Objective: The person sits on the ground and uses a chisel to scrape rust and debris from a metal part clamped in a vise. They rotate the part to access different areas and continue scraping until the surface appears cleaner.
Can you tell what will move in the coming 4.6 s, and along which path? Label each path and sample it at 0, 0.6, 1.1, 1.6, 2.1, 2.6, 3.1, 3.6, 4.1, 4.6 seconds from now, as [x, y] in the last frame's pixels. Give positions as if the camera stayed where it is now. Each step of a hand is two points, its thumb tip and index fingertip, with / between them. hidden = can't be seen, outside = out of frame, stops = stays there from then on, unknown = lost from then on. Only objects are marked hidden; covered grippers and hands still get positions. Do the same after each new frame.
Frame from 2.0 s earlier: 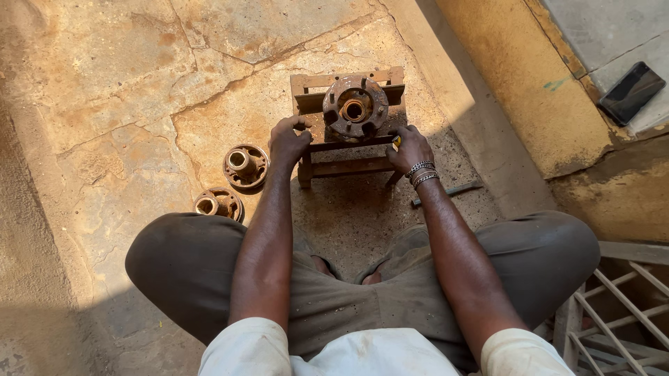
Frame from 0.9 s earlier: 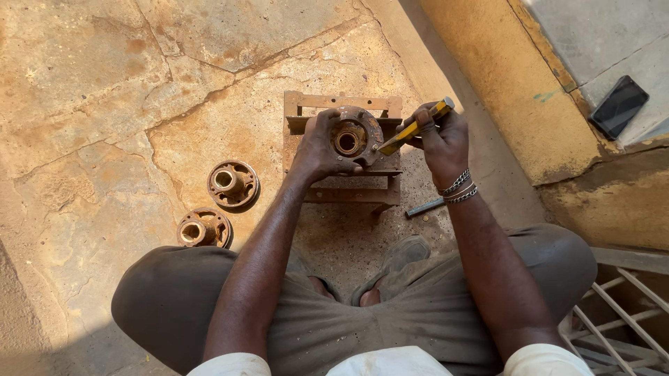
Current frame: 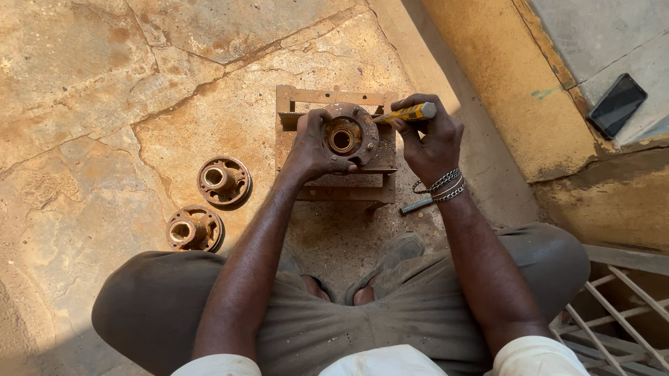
yellow chisel: [405, 115] [401, 118] [402, 121] [422, 111] [400, 123] [424, 118] [405, 126] [407, 123] [416, 119] [399, 128]
right hand: [389, 119]/[399, 105] [388, 119]/[395, 106] [391, 124]/[401, 112] [405, 116]/[417, 106] [397, 122]/[406, 111] [405, 125]/[417, 113] [395, 126]/[404, 116] [393, 126]/[402, 117] [397, 121]/[408, 112] [390, 128]/[400, 117]

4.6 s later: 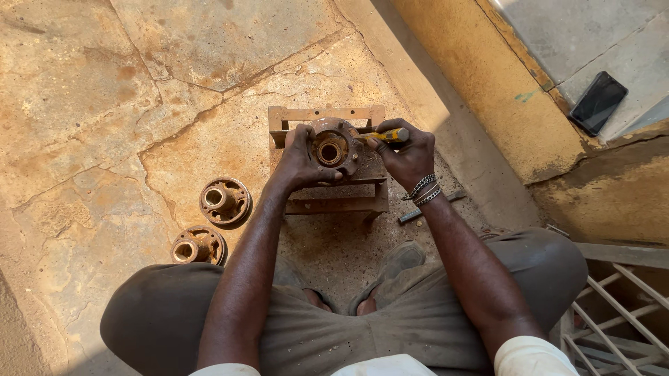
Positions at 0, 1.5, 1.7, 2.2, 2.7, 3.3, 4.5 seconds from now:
yellow chisel: [382, 136] [385, 131] [390, 130] [395, 124] [385, 135] [389, 134] [382, 127]
right hand: [373, 136]/[381, 125] [370, 129]/[380, 121] [374, 133]/[384, 124] [377, 130]/[385, 121] [372, 135]/[379, 126] [376, 134]/[382, 127] [368, 121]/[375, 118]

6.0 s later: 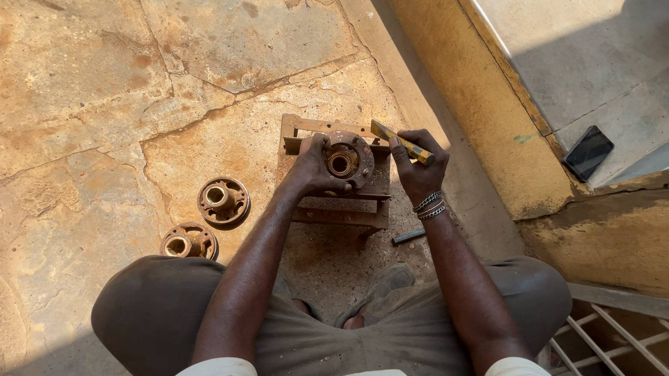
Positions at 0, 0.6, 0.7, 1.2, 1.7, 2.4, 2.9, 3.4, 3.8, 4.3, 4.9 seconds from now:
yellow chisel: [402, 143] [402, 147] [395, 152] [392, 149] [406, 141] [397, 152] [400, 154] [409, 149] [390, 153] [441, 148] [401, 168]
left hand: [349, 190]/[327, 143] [351, 190]/[327, 144] [352, 191]/[327, 143] [350, 191]/[328, 142] [351, 190]/[326, 143] [352, 189]/[329, 142] [353, 191]/[329, 143] [352, 190]/[328, 138] [340, 170]/[308, 150] [333, 165]/[306, 144] [322, 163]/[309, 174]
right hand: [389, 141]/[395, 138] [388, 146]/[395, 143] [388, 146]/[395, 146] [386, 144]/[392, 146] [395, 139]/[400, 139] [389, 146]/[396, 145] [389, 151]/[397, 149] [396, 148]/[402, 146] [382, 155]/[391, 153] [437, 144]/[440, 144] [390, 160]/[394, 159]

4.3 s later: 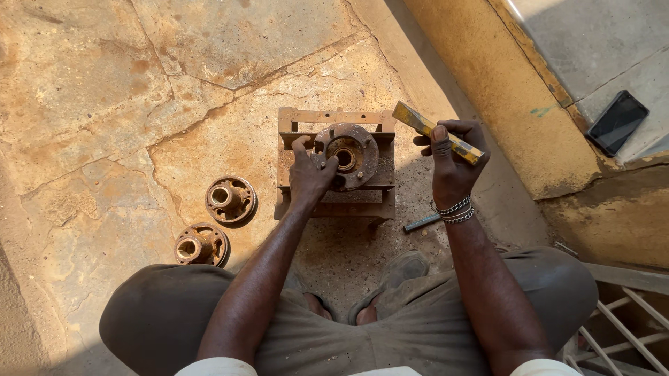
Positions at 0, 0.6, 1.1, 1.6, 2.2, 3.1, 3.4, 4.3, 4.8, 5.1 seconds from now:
yellow chisel: [439, 134] [399, 156] [401, 144] [402, 144] [382, 164] [367, 151] [402, 120] [397, 153] [408, 140] [400, 152]
rusty round metal hub with studs: [346, 157] [338, 158] [339, 154] [338, 152] [339, 155] [339, 153] [342, 153] [335, 153] stops
left hand: [333, 157]/[304, 138] [323, 155]/[311, 168] [321, 158]/[309, 136] [321, 154]/[308, 130] [323, 151]/[310, 126] [324, 153]/[310, 128] [326, 153]/[314, 129] [319, 147]/[310, 134] stops
right hand: [433, 130]/[438, 129] [387, 150]/[392, 148] [397, 134]/[402, 138] [401, 142]/[397, 141] [380, 164]/[378, 155] [363, 144]/[368, 142] [402, 117]/[403, 118] [403, 138]/[405, 149] [403, 137]/[402, 145] [394, 147]/[394, 152]

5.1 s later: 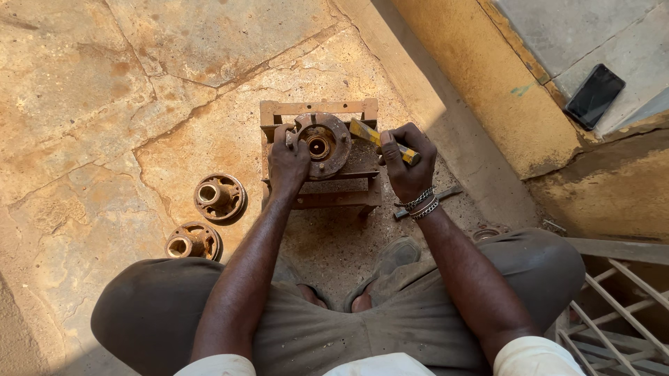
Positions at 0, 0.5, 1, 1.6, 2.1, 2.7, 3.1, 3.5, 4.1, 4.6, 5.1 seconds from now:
yellow chisel: [385, 142] [375, 141] [381, 134] [385, 133] [387, 139] [386, 144] [379, 149] [373, 152] [373, 149] [374, 153] [372, 157]
left hand: [302, 140]/[291, 129] [303, 149]/[299, 150] [306, 147]/[289, 135] [306, 145]/[302, 160] [310, 144]/[299, 154] [289, 125]/[255, 120] [318, 143]/[286, 124] [305, 136]/[282, 119] [306, 141]/[290, 124] [304, 143]/[282, 123] [306, 139]/[284, 119]

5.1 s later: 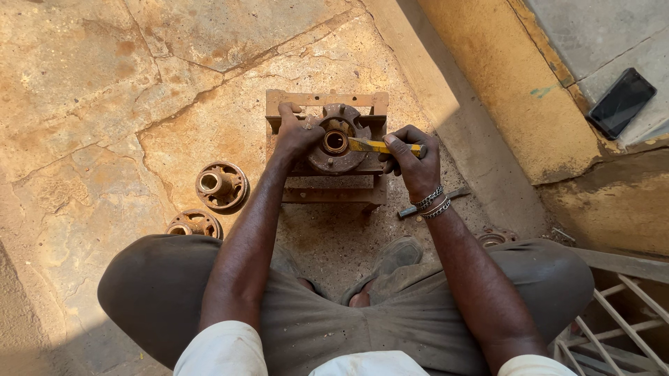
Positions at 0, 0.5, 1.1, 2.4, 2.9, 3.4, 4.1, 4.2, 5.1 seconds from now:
yellow chisel: [387, 147] [365, 156] [367, 154] [381, 145] [369, 160] [361, 156] [374, 160] [379, 161] [377, 142]
left hand: [320, 128]/[299, 107] [328, 111]/[301, 96] [313, 109]/[316, 111] [315, 109]/[318, 111] [318, 106]/[315, 108] [320, 109]/[316, 112] [327, 112]/[327, 118] [328, 113]/[328, 122] [331, 113]/[328, 115]
right hand: [388, 136]/[386, 143] [367, 143]/[370, 152] [366, 140]/[371, 151] [380, 142]/[381, 149] [361, 148]/[365, 155] [355, 151]/[363, 157] [365, 155]/[377, 159] [367, 149]/[378, 154] [373, 131]/[381, 141]

